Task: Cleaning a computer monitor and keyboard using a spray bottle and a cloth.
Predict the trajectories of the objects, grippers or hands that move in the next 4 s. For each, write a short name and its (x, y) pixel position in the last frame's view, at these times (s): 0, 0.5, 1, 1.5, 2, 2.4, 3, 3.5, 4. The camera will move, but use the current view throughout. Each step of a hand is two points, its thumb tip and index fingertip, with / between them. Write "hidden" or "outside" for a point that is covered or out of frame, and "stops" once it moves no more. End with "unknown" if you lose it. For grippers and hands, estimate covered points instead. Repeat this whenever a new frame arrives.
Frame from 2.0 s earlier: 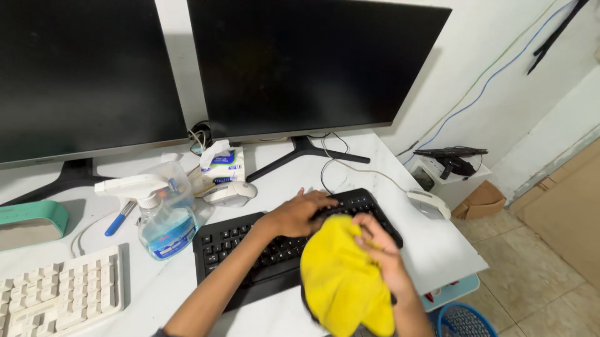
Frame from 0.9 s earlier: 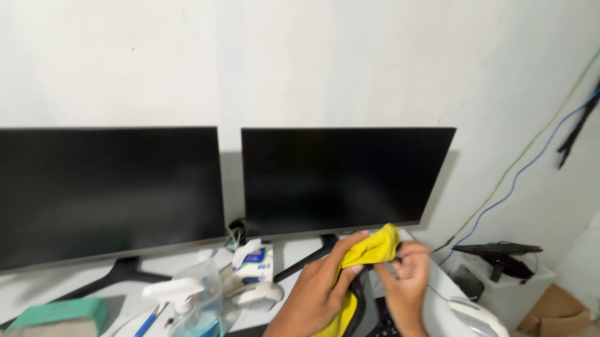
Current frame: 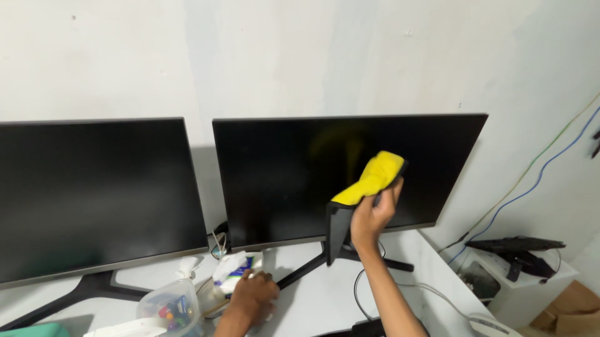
yellow and gray microfiber cloth: (364, 192) (313, 185) (313, 176) (315, 186) (291, 205) (291, 204) (289, 202) (286, 208) (293, 197)
left hand: (271, 308)/(277, 298) (229, 219)/(211, 196) (232, 211)/(217, 190) (234, 213)/(224, 194) (180, 270)/(179, 241) (171, 283)/(177, 249) (218, 204)/(221, 182) (216, 208)/(222, 185) (217, 211)/(223, 188)
right hand: (369, 183)/(373, 171) (295, 194)/(299, 181) (303, 173)/(306, 156) (306, 186)/(309, 173) (277, 204)/(281, 186) (278, 201)/(281, 188) (277, 201)/(282, 188) (273, 204)/(279, 194) (282, 199)/(286, 191)

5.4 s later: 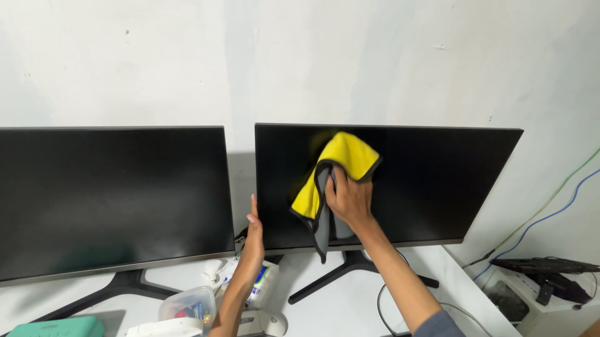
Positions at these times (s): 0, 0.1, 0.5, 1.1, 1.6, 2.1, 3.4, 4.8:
yellow and gray microfiber cloth: (336, 180) (325, 179) (353, 180) (296, 200) (294, 193) (292, 186) (276, 182) (361, 160)
left hand: (248, 214)/(256, 191) (248, 215)/(256, 190) (244, 216)/(253, 189) (248, 219)/(256, 195) (244, 221)/(251, 195) (248, 219)/(252, 198) (248, 211)/(259, 211) (255, 216)/(258, 190)
right hand: (326, 176)/(329, 163) (313, 175)/(317, 162) (344, 171)/(352, 156) (284, 199)/(288, 180) (280, 194)/(286, 178) (277, 186)/(281, 168) (261, 186)/(264, 168) (355, 158)/(365, 138)

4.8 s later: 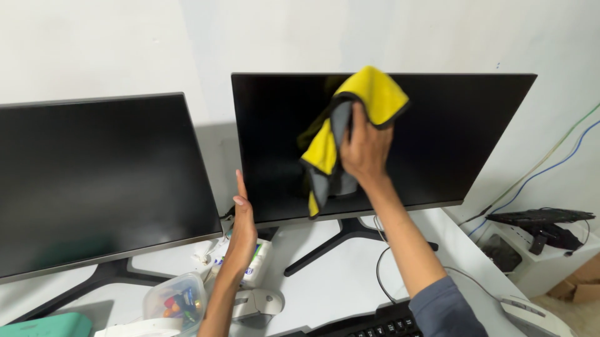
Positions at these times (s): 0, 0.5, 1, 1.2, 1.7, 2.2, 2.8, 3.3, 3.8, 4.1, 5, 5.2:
yellow and gray microfiber cloth: (352, 129) (402, 121) (319, 188) (360, 156) (374, 138) (460, 136) (401, 154) (458, 135) (455, 138) (462, 130) (316, 213) (304, 241)
left hand: (231, 200)/(236, 168) (246, 197)/(234, 172) (227, 201)/(222, 175) (231, 200)/(223, 173) (236, 198)/(222, 171) (265, 201)/(233, 180) (259, 201)/(231, 181) (259, 202)/(235, 173) (257, 205)/(233, 173) (265, 205)/(236, 181) (254, 207)/(237, 180) (241, 210)/(233, 187)
right hand: (344, 127)/(356, 103) (399, 114)/(416, 93) (311, 190)/(310, 179) (351, 155)/(353, 146) (360, 137)/(368, 120) (446, 129)/(480, 105) (381, 154)/(386, 137) (449, 127)/(472, 104) (418, 133)/(463, 112) (431, 119)/(471, 99) (303, 223)/(296, 220) (317, 248)/(302, 249)

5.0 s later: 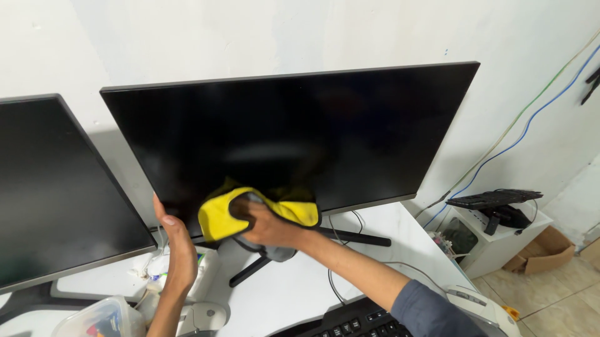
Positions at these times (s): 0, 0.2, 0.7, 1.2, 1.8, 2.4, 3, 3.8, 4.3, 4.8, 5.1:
yellow and gray microfiber cloth: (253, 217) (241, 249) (332, 317) outside outside outside outside outside outside outside outside
left hand: (168, 218)/(157, 186) (156, 222)/(156, 194) (280, 302)/(282, 256) outside/(288, 312) outside (193, 328)/(188, 266) outside (206, 242)/(224, 246) (204, 245)/(227, 249) (226, 257)/(241, 265) outside
right hand: (243, 228)/(235, 225) (260, 254)/(244, 256) (359, 290)/(336, 248) outside/(354, 303) outside outside/(427, 302) outside outside outside outside outside

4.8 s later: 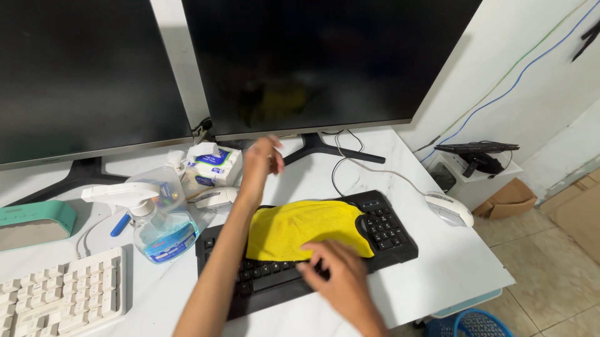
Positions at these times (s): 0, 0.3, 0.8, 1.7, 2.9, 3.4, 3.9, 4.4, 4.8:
yellow and gray microfiber cloth: (307, 231) (305, 230) (307, 227) (326, 233) (343, 58) (258, 7) (235, 91) (232, 99) (238, 124)
left hand: (266, 139)/(275, 148) (271, 281)/(271, 250) (257, 213)/(258, 212) (310, 184)/(302, 188) (213, 94)/(198, 87) (193, 115)/(207, 116) (181, 112)/(227, 112) (174, 118)/(222, 112) (178, 116)/(221, 117)
right hand: (297, 272)/(299, 256) (344, 254)/(345, 243) (351, 216)/(347, 212) (351, 223)/(335, 202) (341, 86)/(335, 74) (234, 59)/(236, 11) (251, 125)/(213, 101) (244, 134)/(215, 107) (257, 147)/(224, 130)

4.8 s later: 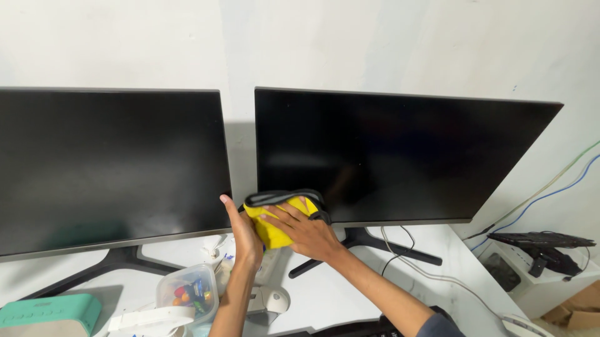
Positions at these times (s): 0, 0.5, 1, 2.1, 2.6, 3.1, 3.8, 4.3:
yellow and gray microfiber cloth: (283, 217) (308, 115) (438, 119) (415, 126) (521, 135) (492, 149) (331, 215) (425, 146)
left hand: (222, 201)/(263, 198) (226, 201)/(266, 196) (227, 201)/(269, 194) (237, 200)/(266, 188) (239, 200)/(266, 190) (229, 203)/(272, 188) (230, 199)/(270, 188) (234, 203)/(262, 194)
right hand: (297, 230)/(265, 214) (292, 154)/(279, 109) (395, 135)/(416, 103) (388, 153)/(392, 117) (485, 139)/(519, 117) (460, 154)/(497, 135) (344, 229)/(320, 214) (402, 175)/(402, 136)

